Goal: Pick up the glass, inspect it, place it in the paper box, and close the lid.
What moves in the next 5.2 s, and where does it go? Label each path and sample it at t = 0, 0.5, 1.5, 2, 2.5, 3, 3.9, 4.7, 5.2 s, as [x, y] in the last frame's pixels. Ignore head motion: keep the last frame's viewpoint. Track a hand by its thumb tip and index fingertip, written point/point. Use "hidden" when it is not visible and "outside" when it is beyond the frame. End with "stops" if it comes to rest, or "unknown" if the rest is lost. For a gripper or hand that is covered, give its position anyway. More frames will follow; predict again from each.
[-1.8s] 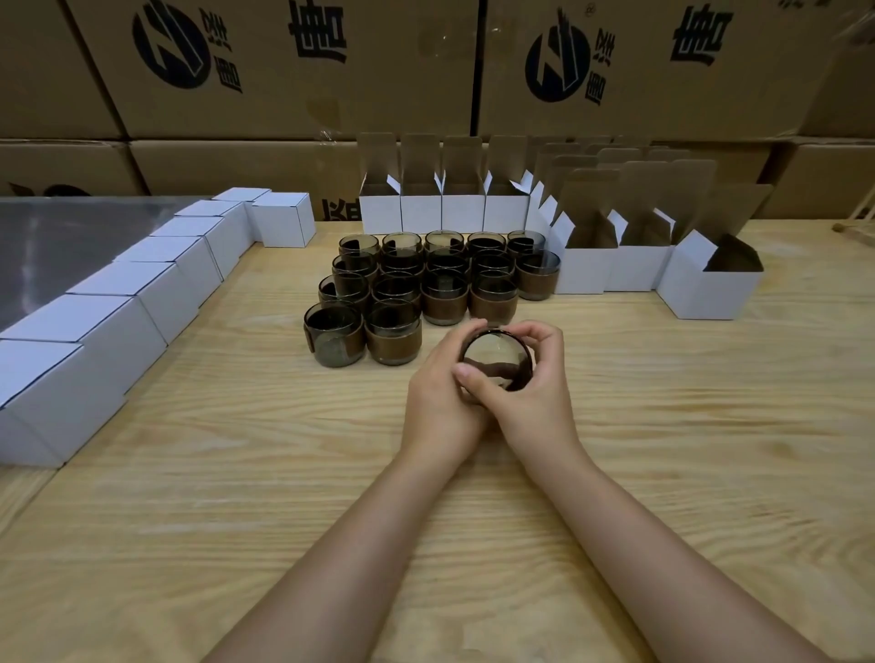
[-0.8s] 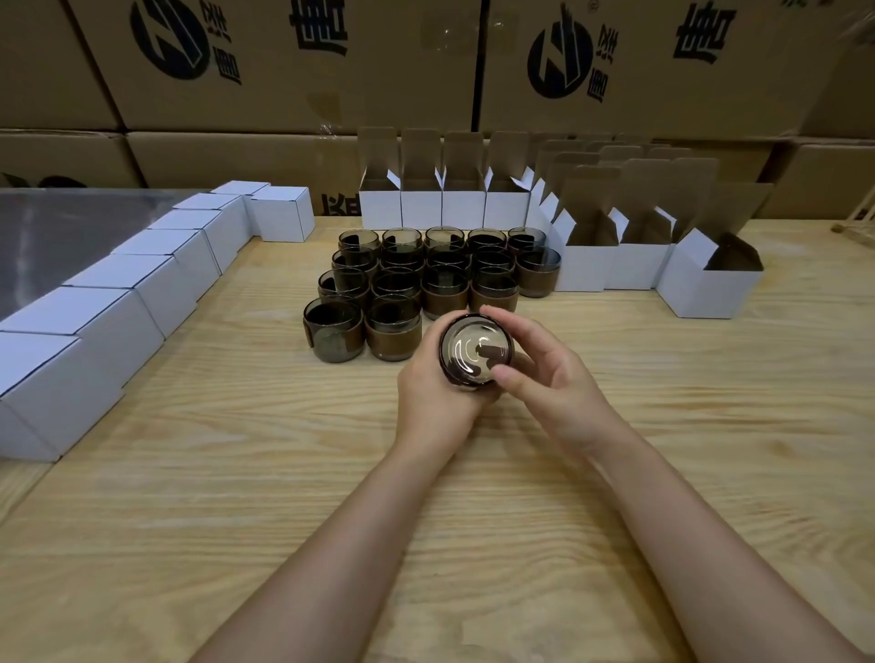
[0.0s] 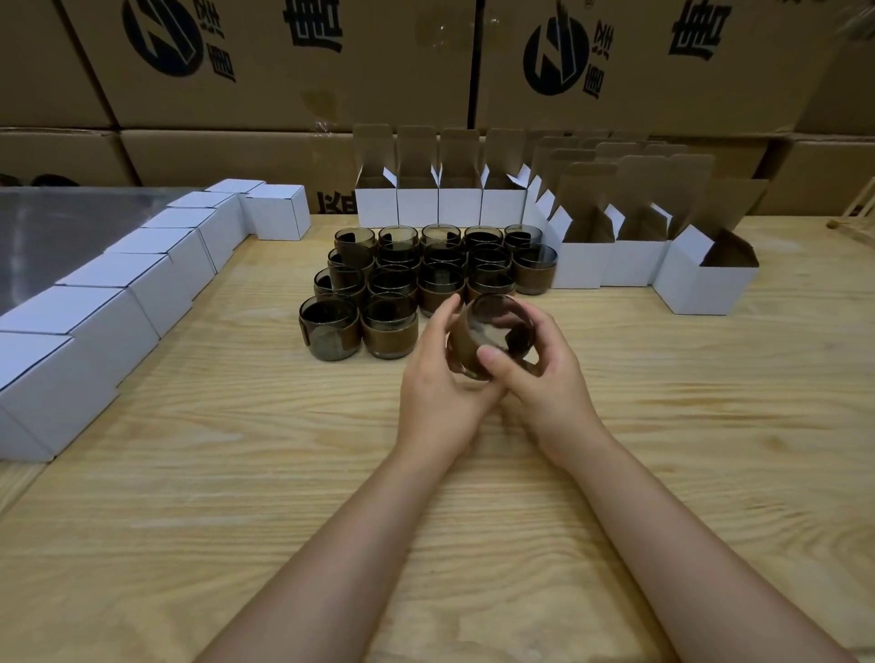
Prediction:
smoked glass cup with brown sleeve: [489, 335] [498, 351] [494, 354] [483, 345] [492, 353] [494, 347] [484, 348] [485, 323] [469, 321]
left hand: [513, 374]/[461, 296] [533, 383]/[490, 292] [511, 386]/[492, 309] [522, 369]/[481, 310] [519, 383]/[487, 312] [507, 370]/[485, 311] [466, 320]/[492, 324] [450, 313]/[495, 321] [453, 324]/[472, 318]
right hand: [471, 354]/[494, 301] [526, 316]/[473, 334] [458, 376]/[477, 327] [501, 343]/[478, 322] [512, 320]/[487, 335] [444, 365]/[495, 319] [458, 385]/[483, 297] [493, 340]/[480, 332] [487, 346]/[514, 322]

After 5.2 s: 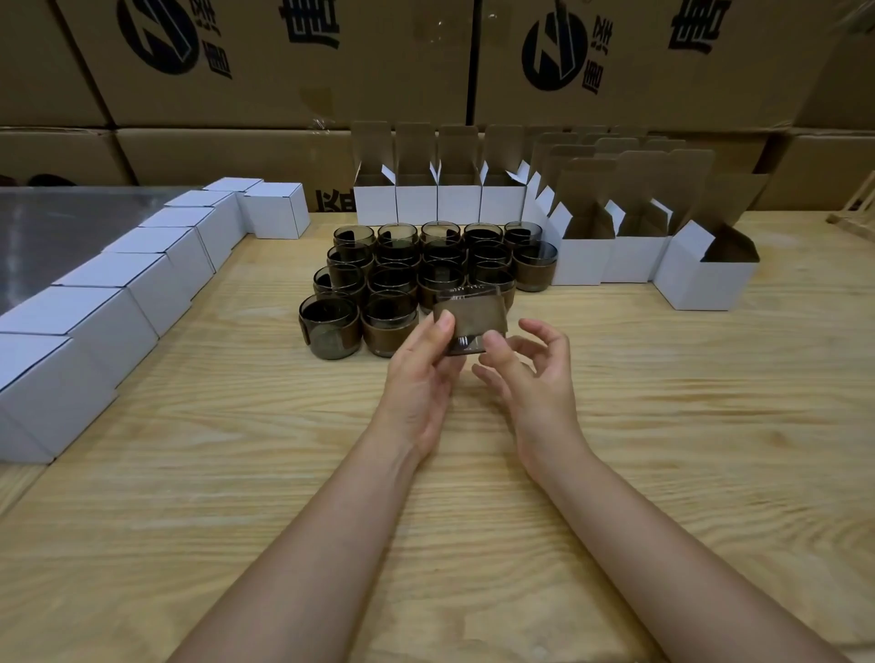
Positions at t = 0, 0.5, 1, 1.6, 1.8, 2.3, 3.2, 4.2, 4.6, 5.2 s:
smoked glass cup with brown sleeve: [470, 319] [486, 320] [473, 328] [476, 323] [471, 323] [477, 327] [473, 331] [478, 334] [478, 333] [468, 334]
left hand: [454, 321]/[473, 315] [457, 311]/[483, 312] [460, 316]/[482, 318] [456, 314]/[489, 317] [460, 320]/[492, 322] [476, 319]/[478, 316] [475, 310]/[474, 314] [455, 324]/[483, 316] [439, 319]/[465, 297] [433, 326]/[454, 299]
right hand: [489, 343]/[515, 319] [509, 325]/[478, 321] [478, 345]/[500, 328] [495, 339]/[470, 333] [500, 333]/[487, 335] [485, 341]/[494, 320] [467, 350]/[497, 330] [495, 330]/[496, 309] [485, 338]/[495, 302] [465, 382]/[489, 314]

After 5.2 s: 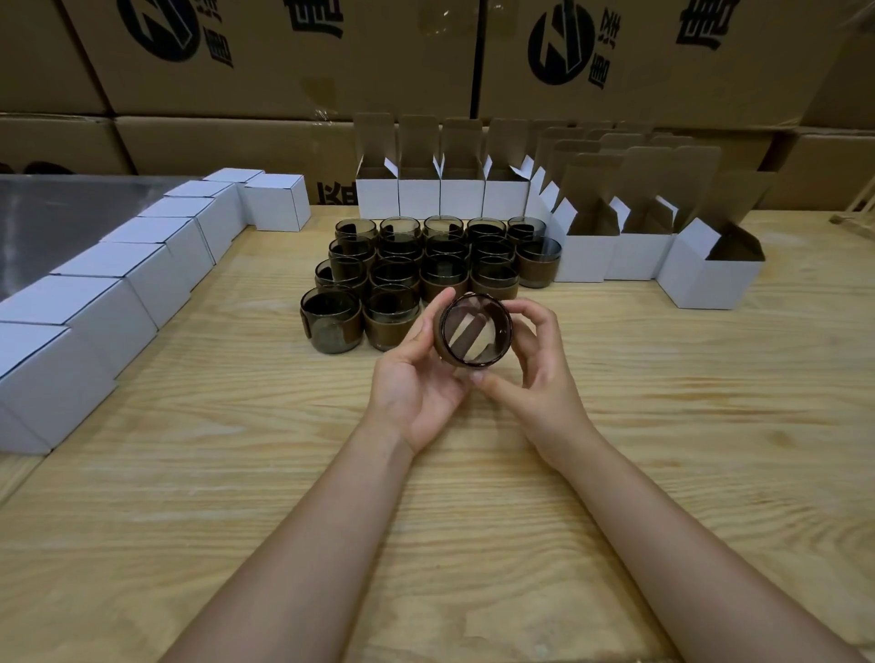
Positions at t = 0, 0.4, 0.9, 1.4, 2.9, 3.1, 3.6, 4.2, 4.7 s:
smoked glass cup with brown sleeve: [473, 329] [468, 336] [501, 342] [478, 354] [461, 342] stops
small white paper box: [711, 267] [711, 267] [711, 267] [711, 267] [621, 322] [572, 346] [564, 377] [568, 391] [572, 401]
left hand: [436, 321]/[458, 294] [435, 322]/[458, 291] [491, 351]/[476, 302] [482, 378]/[447, 323] [531, 374]/[529, 348] [529, 388]/[513, 316] [557, 403]/[536, 301] [561, 368]/[535, 319] [500, 336]/[520, 313]
right hand: [468, 378]/[494, 310] [465, 381]/[491, 309] [485, 342]/[514, 299] [464, 362]/[487, 310] [588, 317]/[607, 328] [530, 333]/[566, 332] [591, 319]/[582, 301] [607, 342]/[610, 368] [587, 338]/[607, 363]

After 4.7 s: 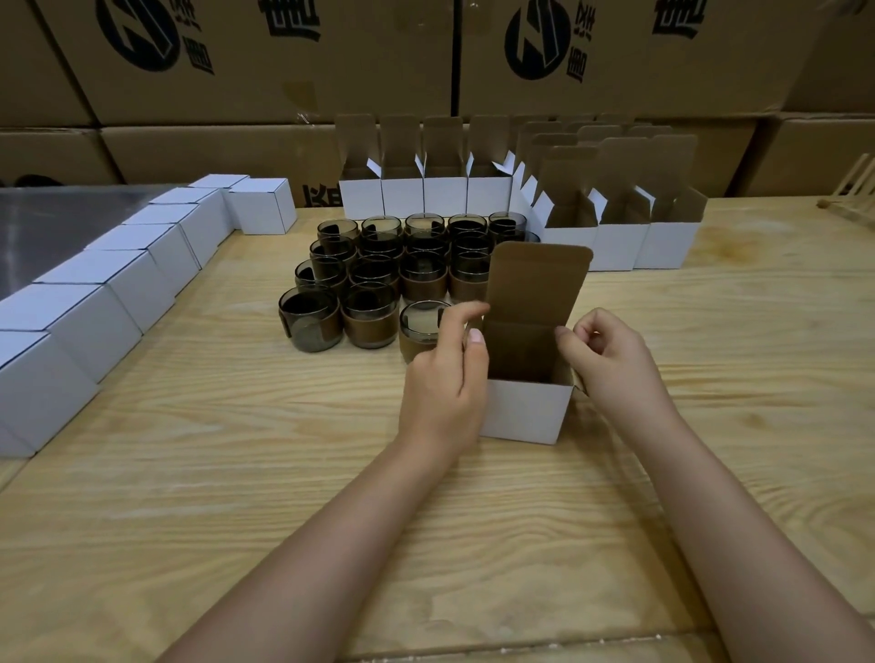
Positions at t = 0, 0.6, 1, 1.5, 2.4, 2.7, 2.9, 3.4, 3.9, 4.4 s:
smoked glass cup with brown sleeve: [425, 332] [425, 332] [425, 332] [425, 332] [422, 332] [437, 261] [494, 273] [513, 340] stops
small white paper box: [526, 387] [538, 381] [540, 379] [533, 383] [532, 384] [530, 375] [513, 361] [514, 363] [513, 362] [507, 358]
left hand: [467, 327]/[488, 305] [549, 375]/[481, 312] [548, 389]/[484, 317] [542, 411]/[491, 293] [550, 410]/[491, 310] [537, 404]/[481, 306] [522, 385]/[458, 296] [521, 384]/[454, 293] [526, 381]/[455, 289] [520, 373]/[433, 267]
right hand: [558, 328]/[578, 351] [557, 323]/[568, 274] [568, 310]/[555, 304] [568, 309]/[539, 300] [410, 339]/[410, 297] [412, 244]/[431, 220] [468, 254]/[484, 237] [498, 350]/[493, 305] [497, 349]/[489, 313] [603, 308]/[607, 280]

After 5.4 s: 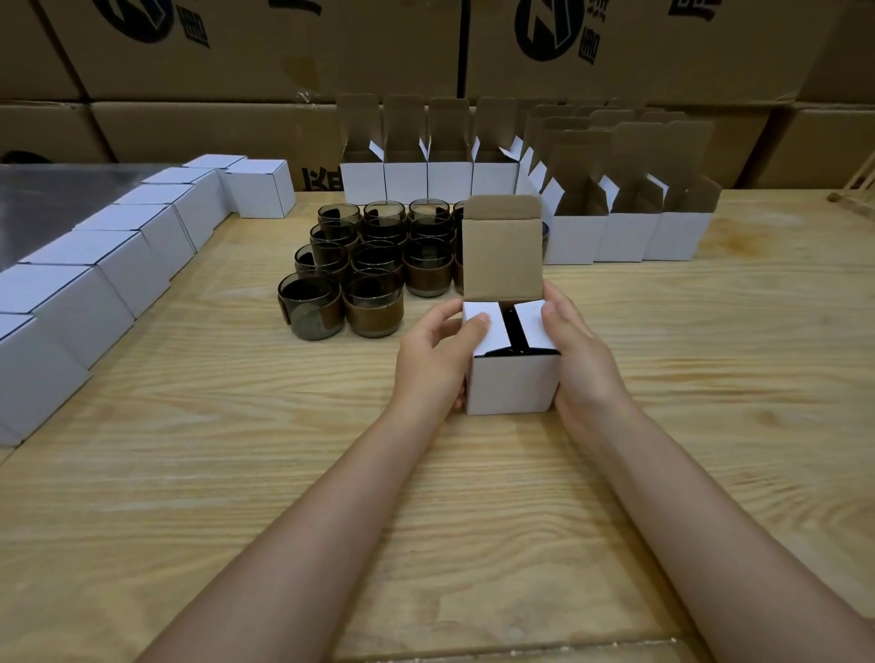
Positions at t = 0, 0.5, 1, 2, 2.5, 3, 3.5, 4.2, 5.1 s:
small white paper box: [511, 360] [513, 356] [509, 356] [510, 353] [510, 349] [487, 335] [285, 362] [224, 225] [231, 195]
left hand: [482, 316]/[480, 302] [469, 310]/[477, 282] [488, 295]/[481, 290] [493, 321]/[475, 281] [487, 329]/[479, 285] [532, 368]/[461, 307] [322, 401]/[242, 344] [246, 237]/[219, 214] [239, 188]/[268, 164]
right hand: [540, 302]/[528, 273] [562, 278]/[531, 303] [528, 319]/[520, 308] [534, 337]/[521, 327] [550, 320]/[522, 298] [528, 337]/[510, 301] [506, 354]/[485, 341] [508, 357]/[488, 352] [508, 354]/[488, 349]

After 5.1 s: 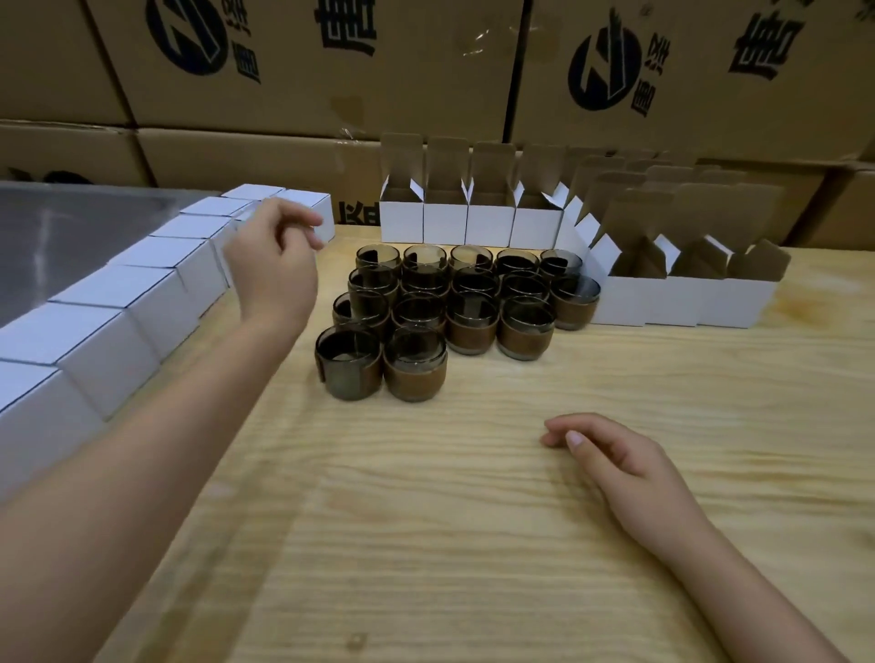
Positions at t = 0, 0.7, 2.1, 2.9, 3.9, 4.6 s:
smoked glass cup with brown sleeve: [525, 329] [525, 329] [509, 398] [518, 400] [497, 389] [509, 387]
left hand: [285, 239]/[320, 217] [470, 420]/[502, 419] [520, 428]/[498, 376] [533, 422]/[517, 370] [537, 429]/[497, 362] [527, 416]/[503, 364]
right hand: [564, 436]/[543, 431] [544, 429]/[532, 402] [489, 418]/[524, 358] [479, 417]/[541, 375] [514, 409]/[511, 354] [480, 427]/[518, 352]

